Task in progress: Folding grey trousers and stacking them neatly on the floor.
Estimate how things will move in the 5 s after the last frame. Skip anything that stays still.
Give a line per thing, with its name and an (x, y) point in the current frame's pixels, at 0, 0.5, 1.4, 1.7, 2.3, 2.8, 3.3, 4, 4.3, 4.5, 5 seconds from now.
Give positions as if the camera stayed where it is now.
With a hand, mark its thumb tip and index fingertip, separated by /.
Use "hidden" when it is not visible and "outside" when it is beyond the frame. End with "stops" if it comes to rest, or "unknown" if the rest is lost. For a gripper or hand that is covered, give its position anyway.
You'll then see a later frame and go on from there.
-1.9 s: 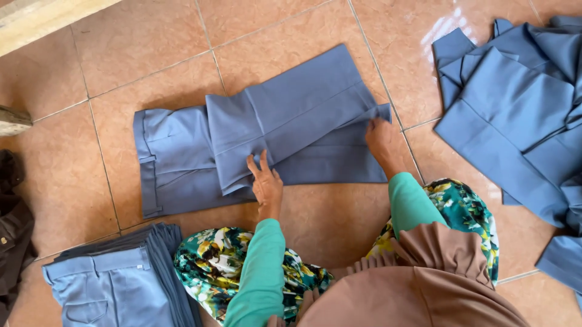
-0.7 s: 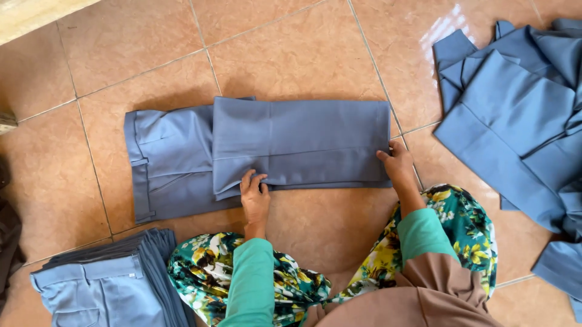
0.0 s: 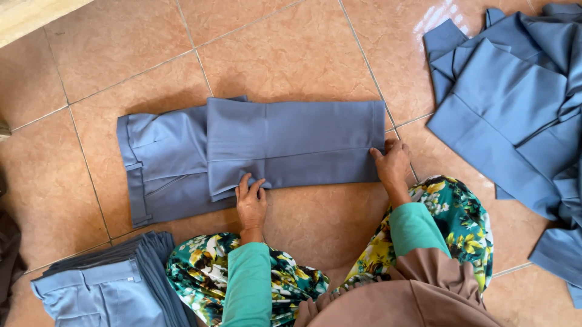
grey-blue trousers: (253, 153) (260, 156) (257, 155) (258, 157) (261, 155) (315, 149) (325, 147) (332, 150) (315, 152) (279, 156) (267, 158)
left hand: (259, 188)/(262, 181) (273, 205)/(273, 189) (312, 142)/(302, 123) (313, 145)/(305, 126) (298, 157)/(283, 142) (384, 162)/(377, 141) (380, 183)/(376, 172) (383, 187)/(379, 193) (376, 176)/(373, 166) (326, 145)/(333, 144) (292, 155)/(280, 149)
right hand: (373, 148)/(388, 144) (385, 147)/(395, 139) (327, 132)/(334, 111) (343, 140)/(349, 121) (369, 143)/(381, 132) (475, 103)/(480, 77) (476, 87)/(483, 63) (496, 94)/(501, 74) (449, 96)/(464, 79) (368, 131)/(379, 102) (322, 143)/(322, 127)

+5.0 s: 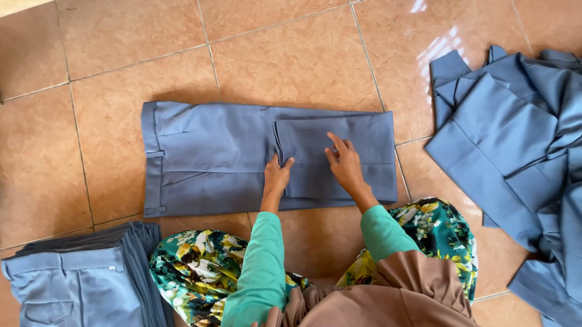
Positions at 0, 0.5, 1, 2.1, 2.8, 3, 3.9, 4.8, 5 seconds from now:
grey-blue trousers: (270, 159) (270, 161) (272, 160) (305, 169) (294, 176) (294, 172) (307, 162) stops
left hand: (295, 158)/(283, 152) (295, 162)/(279, 138) (311, 151)/(306, 133) (328, 202)/(319, 182) (251, 180)/(249, 181) (264, 182)/(259, 175) (255, 199)/(250, 198) (303, 159)/(293, 140) (294, 148)/(291, 129)
right hand: (327, 150)/(329, 134) (348, 157)/(347, 144) (377, 135)/(387, 118) (417, 177)/(419, 155) (303, 181)/(311, 162) (333, 194)/(340, 174) (340, 187)/(346, 167) (315, 157)/(318, 139) (314, 144)/(314, 126)

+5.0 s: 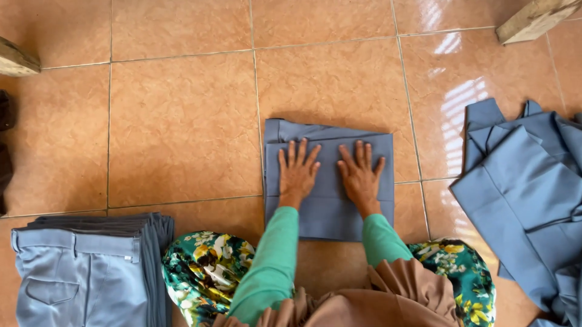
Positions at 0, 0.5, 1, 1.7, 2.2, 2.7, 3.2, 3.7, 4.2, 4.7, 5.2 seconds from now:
grey-blue trousers: (328, 180) (329, 180) (328, 179) (331, 179) (331, 184) (307, 199) (304, 176) (313, 170) (314, 172) (318, 170) (320, 170)
left hand: (319, 163)/(319, 145) (318, 147)/(318, 128) (335, 177)/(328, 156) (328, 210)/(325, 191) (293, 207)/(268, 197) (278, 225)/(273, 216) (326, 178)/(325, 163) (287, 199)/(287, 191) (313, 210)/(305, 195) (346, 213)/(341, 189) (346, 213)/(341, 189)
right hand: (340, 163)/(342, 146) (333, 151)/(336, 133) (346, 165)/(354, 146) (342, 208)/(346, 190) (329, 243)/(348, 205) (358, 243)/(342, 211) (342, 216)/(345, 205) (357, 212)/(354, 202) (367, 203)/(375, 192) (373, 166)/(373, 169) (376, 147)/(383, 149)

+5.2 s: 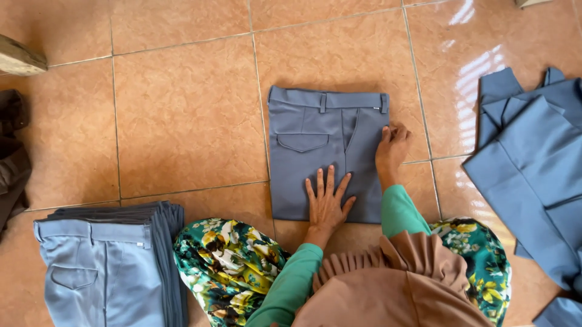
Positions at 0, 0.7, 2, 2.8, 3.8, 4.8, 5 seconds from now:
grey-blue trousers: (327, 154) (332, 154) (337, 153) (100, 297) (106, 303) stops
left hand: (355, 198)/(349, 173) (307, 154)/(301, 134) (296, 156)/(282, 154) (44, 307)/(38, 300) (78, 265)/(44, 262) (187, 203)/(161, 190) (218, 198)/(198, 185)
right hand: (385, 128)/(393, 130) (351, 147)/(363, 128) (363, 168)/(366, 161) (120, 318)/(137, 270) (115, 243)/(102, 230) (194, 194)/(194, 173) (228, 191)/(232, 171)

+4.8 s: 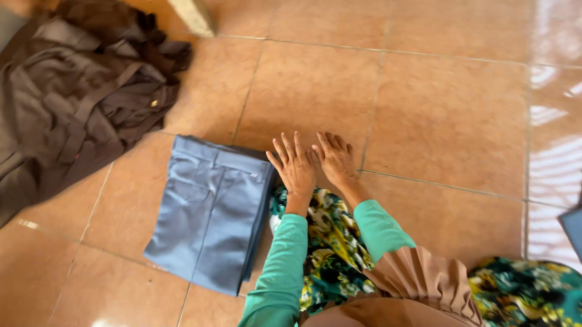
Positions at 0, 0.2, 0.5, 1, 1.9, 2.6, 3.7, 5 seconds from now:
left hand: (308, 151)/(295, 132) (324, 160)/(313, 143) (358, 159)/(348, 144) (502, 198)/(498, 180) outside outside (510, 176)/(499, 192) (452, 149)/(431, 147)
right hand: (312, 147)/(317, 132) (332, 158)/(339, 144) (372, 155)/(379, 142) (528, 200)/(539, 192) outside outside (513, 220)/(513, 205) (498, 223)/(494, 222)

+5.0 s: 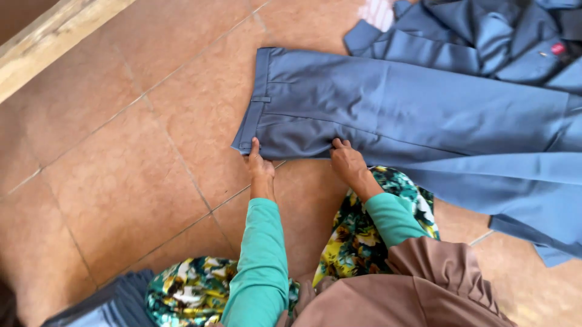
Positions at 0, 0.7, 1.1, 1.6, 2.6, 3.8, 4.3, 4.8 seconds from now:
grey-blue trousers: (423, 132) (290, 155) (263, 170) (267, 158) (214, 175) (158, 206) (164, 207) (158, 209)
left hand: (255, 134)/(246, 140) (158, 233)/(167, 243) (201, 210)/(224, 215) (213, 202)/(227, 203) (196, 195)/(207, 202) (218, 185)/(210, 180) (236, 209)/(232, 203) (227, 209)/(223, 203)
right hand: (334, 158)/(334, 156) (239, 206)/(237, 206) (229, 215)/(228, 214) (265, 207)/(260, 205) (289, 186)/(288, 184) (282, 195)/(272, 179) (293, 179)/(293, 170) (323, 170)/(335, 146)

